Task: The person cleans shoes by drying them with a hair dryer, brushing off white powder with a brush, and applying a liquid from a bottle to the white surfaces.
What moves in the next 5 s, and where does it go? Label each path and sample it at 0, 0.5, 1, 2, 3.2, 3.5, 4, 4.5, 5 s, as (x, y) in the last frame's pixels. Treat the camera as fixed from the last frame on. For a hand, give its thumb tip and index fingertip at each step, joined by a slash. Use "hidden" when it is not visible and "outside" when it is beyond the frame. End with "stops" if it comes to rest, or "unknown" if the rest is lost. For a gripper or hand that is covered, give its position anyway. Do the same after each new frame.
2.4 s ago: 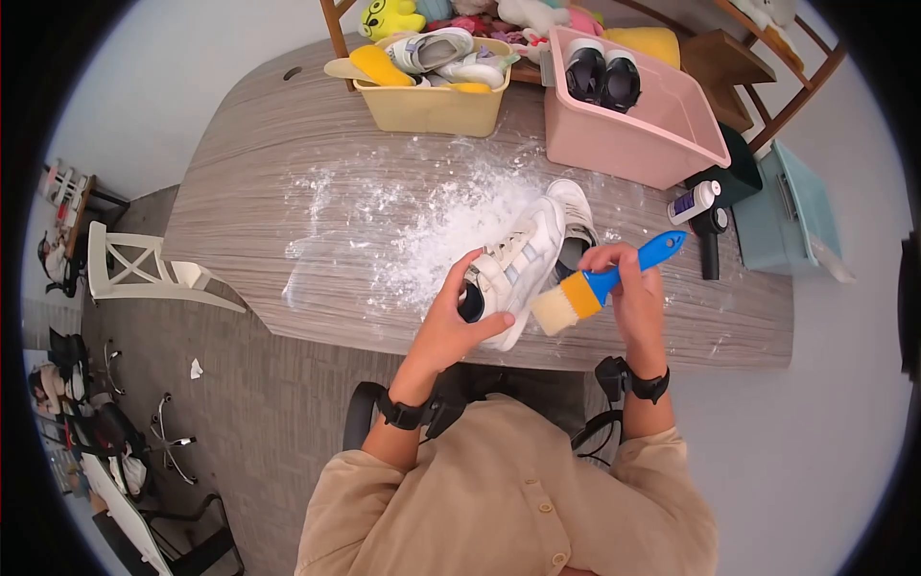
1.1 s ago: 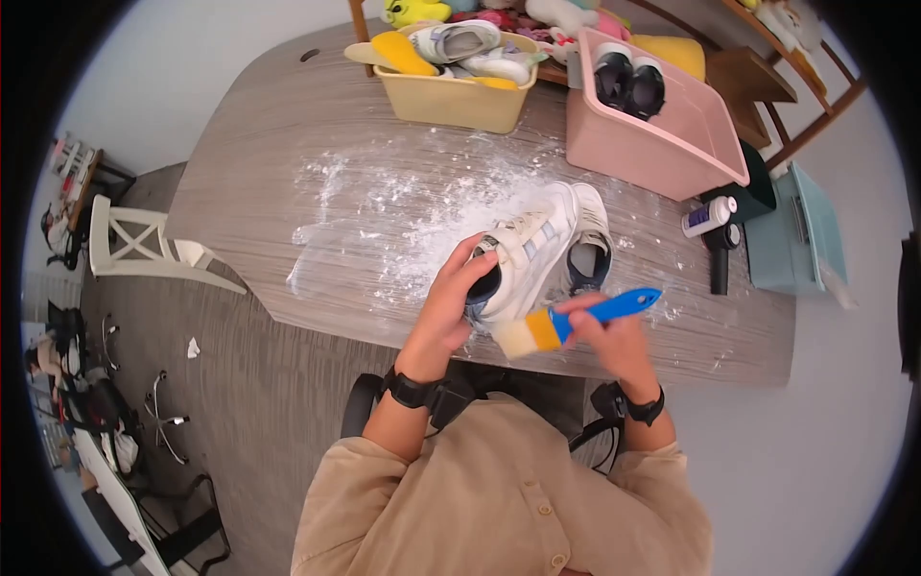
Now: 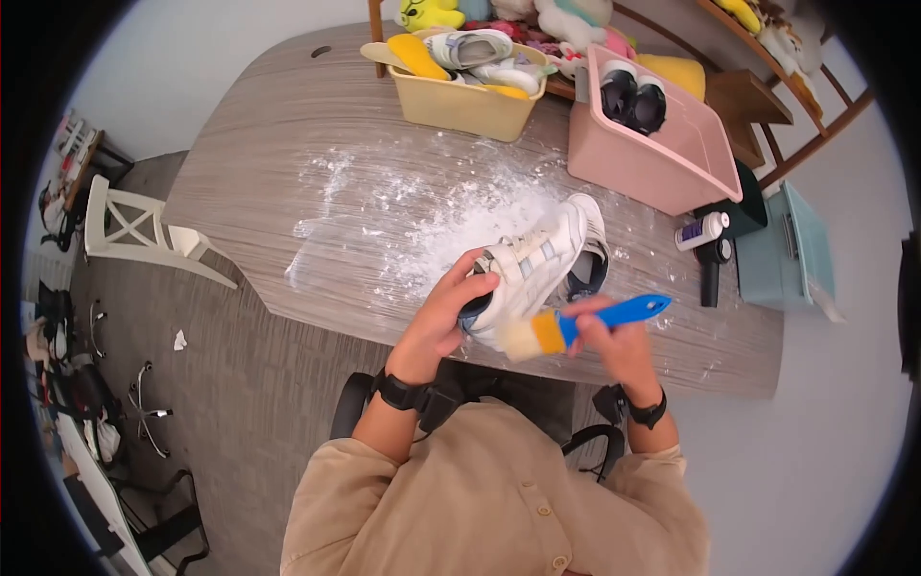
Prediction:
blue-handled paintbrush: (580, 324) (610, 303) (629, 273) (606, 311) (639, 266) (648, 263) (635, 279) (646, 287) (644, 282)
left hand: (495, 275)/(502, 249) (496, 284)/(501, 255) (494, 279)/(500, 250) (510, 302)/(499, 256) (518, 307)/(511, 256) (516, 308)/(509, 256) (509, 310)/(505, 261) (507, 304)/(494, 259) (503, 296)/(492, 260)
right hand: (585, 313)/(572, 305) (612, 299)/(600, 286) (635, 272)/(625, 253) (600, 306)/(591, 297) (637, 261)/(628, 250) (646, 262)/(639, 249) (631, 271)/(623, 261) (644, 283)/(636, 269) (639, 281)/(633, 266)

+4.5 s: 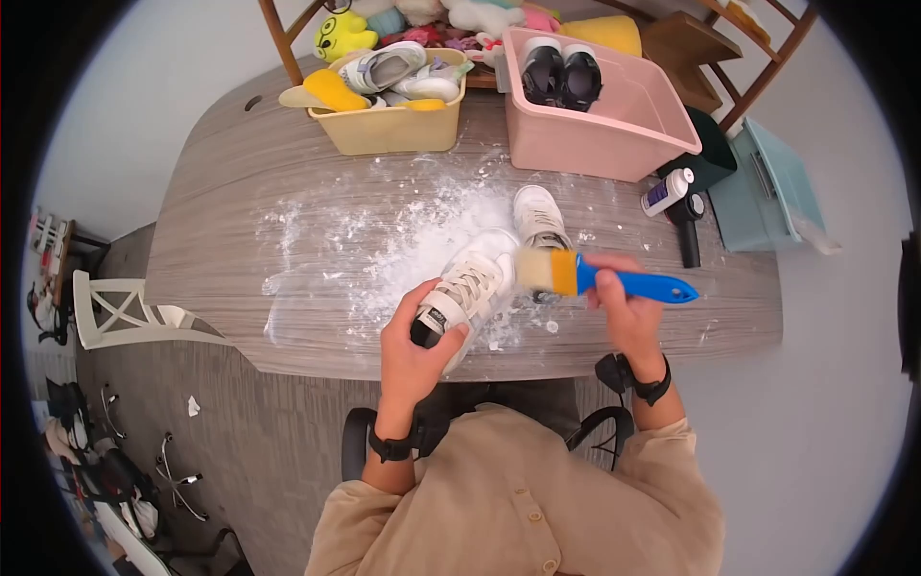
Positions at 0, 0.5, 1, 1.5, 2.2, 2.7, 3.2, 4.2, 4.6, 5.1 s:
white sneaker with light blue stripes: (469, 291) (472, 298) (464, 298) (464, 290) (474, 286) (465, 280) (457, 269) (457, 259) stops
blue-handled paintbrush: (602, 278) (598, 274) (572, 323) (571, 314) (591, 275) (558, 321) (562, 327) (557, 336) (556, 350) (580, 342)
left hand: (461, 327)/(440, 284) (457, 319)/(441, 284) (440, 311)/(438, 284) (437, 300)/(438, 277) (447, 299)/(446, 269) (443, 292)/(439, 265) (438, 283)/(431, 259) (437, 270)/(431, 252) (430, 265)/(432, 255) (424, 262)/(436, 256)
right hand: (598, 275)/(587, 261) (592, 274)/(583, 259) (562, 323)/(551, 308) (564, 315)/(556, 296) (588, 271)/(576, 256) (554, 315)/(544, 304) (553, 327)/(542, 314) (534, 335)/(525, 312) (534, 353)/(526, 328) (557, 342)/(551, 314)

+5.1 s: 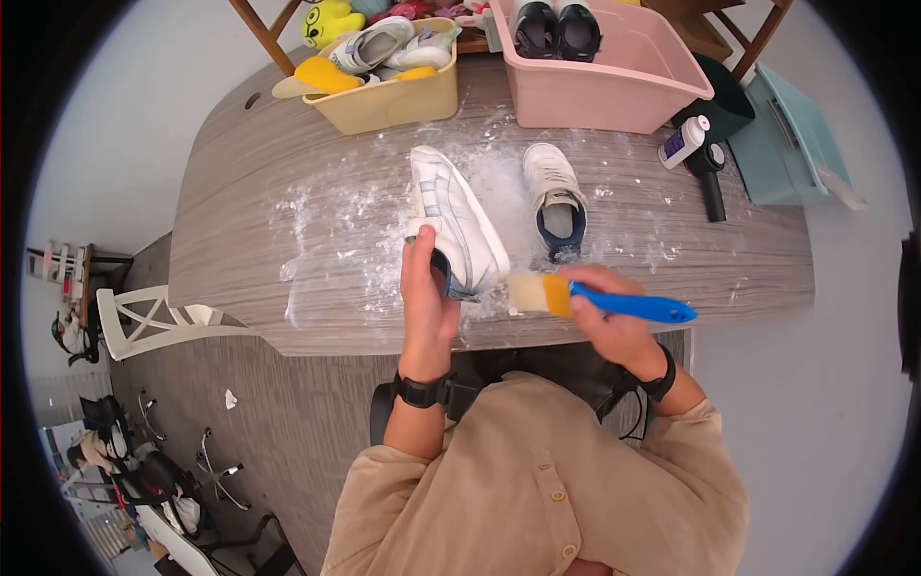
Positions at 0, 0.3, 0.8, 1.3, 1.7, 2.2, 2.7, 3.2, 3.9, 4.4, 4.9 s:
white sneaker with light blue stripes: (456, 225) (471, 225) (478, 233) (491, 230) (500, 242) (498, 240) (474, 222) (484, 225) (487, 236) (501, 234) (500, 235)
blue-handled paintbrush: (596, 301) (575, 308) (601, 278) (623, 264) (620, 257) (623, 252) (587, 290) (576, 296) (619, 279) (630, 294) (631, 270)
left hand: (426, 229)/(440, 222) (436, 229)/(458, 218) (433, 230)/(441, 218) (535, 311)/(454, 210) (517, 284)/(468, 221) (475, 257)/(484, 239) (462, 249)/(469, 232) (448, 247)/(468, 232) (440, 251)/(470, 231) (500, 265)/(491, 244) (501, 262)/(483, 250)
right hand: (570, 302)/(563, 272) (550, 312)/(541, 284) (591, 279)/(581, 242) (629, 258)/(609, 223) (623, 249)/(605, 220) (618, 244)/(604, 219) (565, 292)/(565, 252) (547, 300)/(544, 261) (592, 283)/(590, 244) (602, 295)/(606, 254) (602, 271)/(602, 232)

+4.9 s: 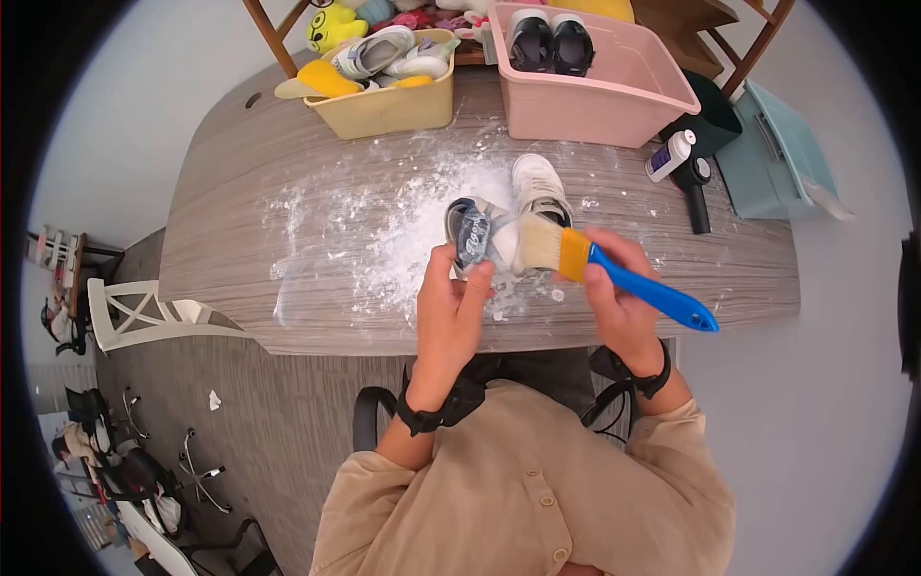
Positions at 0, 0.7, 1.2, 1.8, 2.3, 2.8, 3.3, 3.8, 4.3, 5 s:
white sneaker with light blue stripes: (486, 238) (470, 236) (466, 226) (473, 231) (495, 234) (494, 226) (499, 249) (481, 250) (466, 256) (478, 254)
blue-handled paintbrush: (612, 271) (605, 263) (591, 287) (586, 281) (572, 300) (585, 289) (586, 268) (577, 287) (566, 300) (589, 272)
left hand: (486, 263)/(470, 252) (487, 263)/(462, 258) (471, 255)/(450, 243) (480, 257)/(463, 256) (449, 252)/(476, 243) (460, 261)/(478, 231) (470, 256)/(471, 225) (473, 265)/(458, 227) (448, 258)/(433, 229) (454, 247)/(439, 224)
right hand: (583, 272)/(584, 234) (582, 263)/(583, 224) (560, 291)/(561, 252) (558, 280)/(560, 243) (553, 298)/(551, 256) (554, 292)/(554, 251) (555, 267)/(555, 227) (550, 289)/(546, 256) (543, 299)/(538, 268) (559, 278)/(557, 243)

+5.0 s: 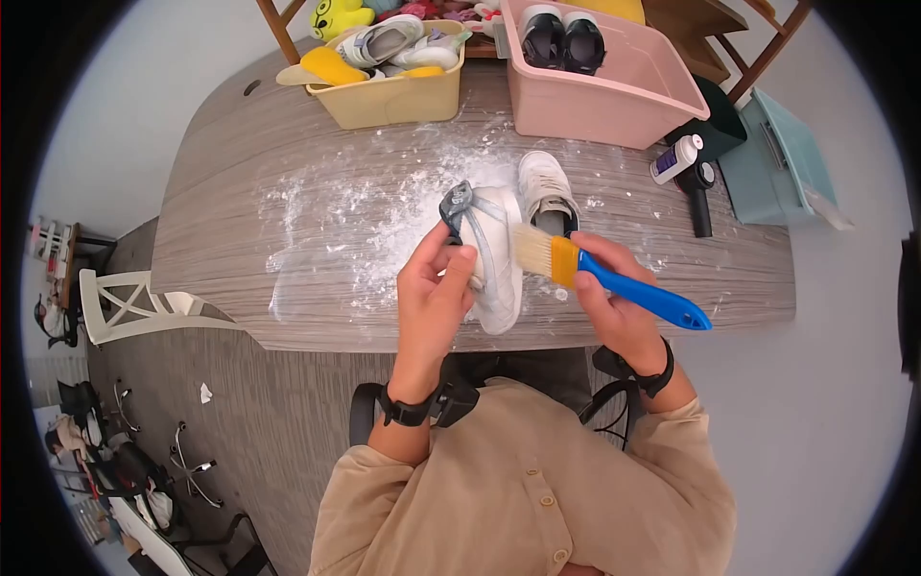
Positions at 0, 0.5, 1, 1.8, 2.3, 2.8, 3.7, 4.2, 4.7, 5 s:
white sneaker with light blue stripes: (489, 252) (481, 245) (472, 240) (510, 272) (509, 271) (499, 265) (527, 274) (525, 284) (502, 275) (509, 270)
blue-handled paintbrush: (604, 275) (588, 307) (588, 322) (613, 246) (607, 253) (601, 254) (582, 256) (598, 233) (598, 269) (597, 269)
left hand: (466, 245)/(449, 220) (459, 242)/(441, 217) (446, 235)/(428, 216) (483, 252)/(478, 225) (485, 251)/(483, 224) (477, 246)/(474, 222) (499, 257)/(498, 235) (515, 316)/(507, 254) (500, 306)/(491, 244) (503, 300)/(494, 240)
right hand: (574, 281)/(574, 245) (561, 310)/(555, 277) (561, 325)/(556, 295) (590, 252)/(580, 215) (583, 254)/(567, 230) (579, 252)/(567, 228) (548, 251)/(551, 210) (595, 221)/(574, 202) (576, 263)/(567, 243) (575, 265)/(571, 240)

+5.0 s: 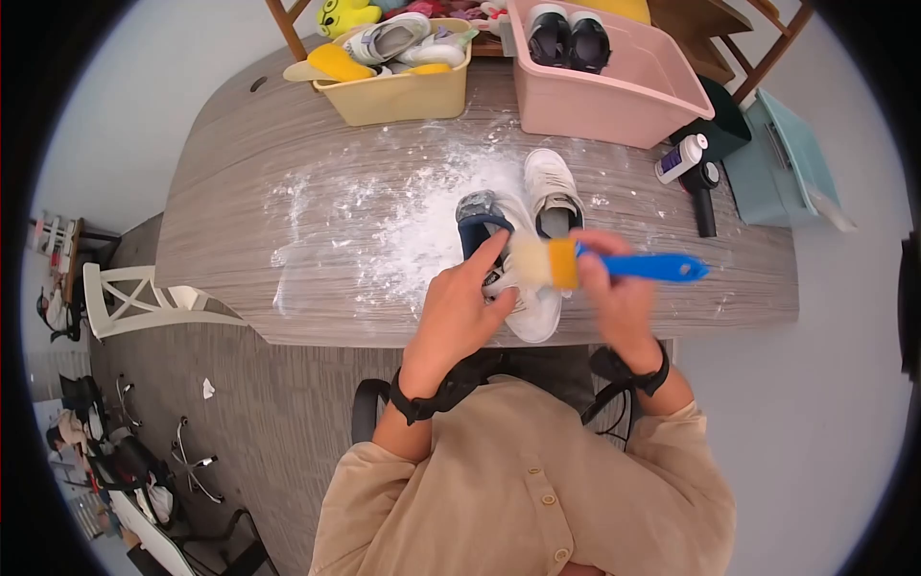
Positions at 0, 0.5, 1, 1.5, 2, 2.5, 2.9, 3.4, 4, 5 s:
white sneaker with light blue stripes: (514, 265) (503, 264) (518, 283) (506, 278) (519, 283) (496, 263) (487, 258) (475, 248) (491, 252) (476, 248)
blue-handled paintbrush: (602, 265) (587, 298) (598, 281) (592, 302) (617, 271) (592, 296) (580, 318) (600, 310) (621, 251) (608, 279)
left hand: (507, 295)/(499, 235) (499, 290)/(488, 233) (504, 292)/(494, 242) (503, 286)/(501, 270) (509, 274)/(508, 273) (492, 261)/(486, 260) (478, 252)/(475, 249) (458, 243)/(460, 245) (480, 249)/(476, 255) (458, 240)/(459, 252)
right hand: (580, 260)/(575, 236) (564, 299)/(556, 278) (574, 283)/(565, 262) (575, 300)/(565, 287) (598, 264)/(585, 250) (574, 292)/(562, 278) (561, 318)/(553, 298) (579, 308)/(569, 291) (600, 246)/(589, 224) (585, 276)/(576, 254)

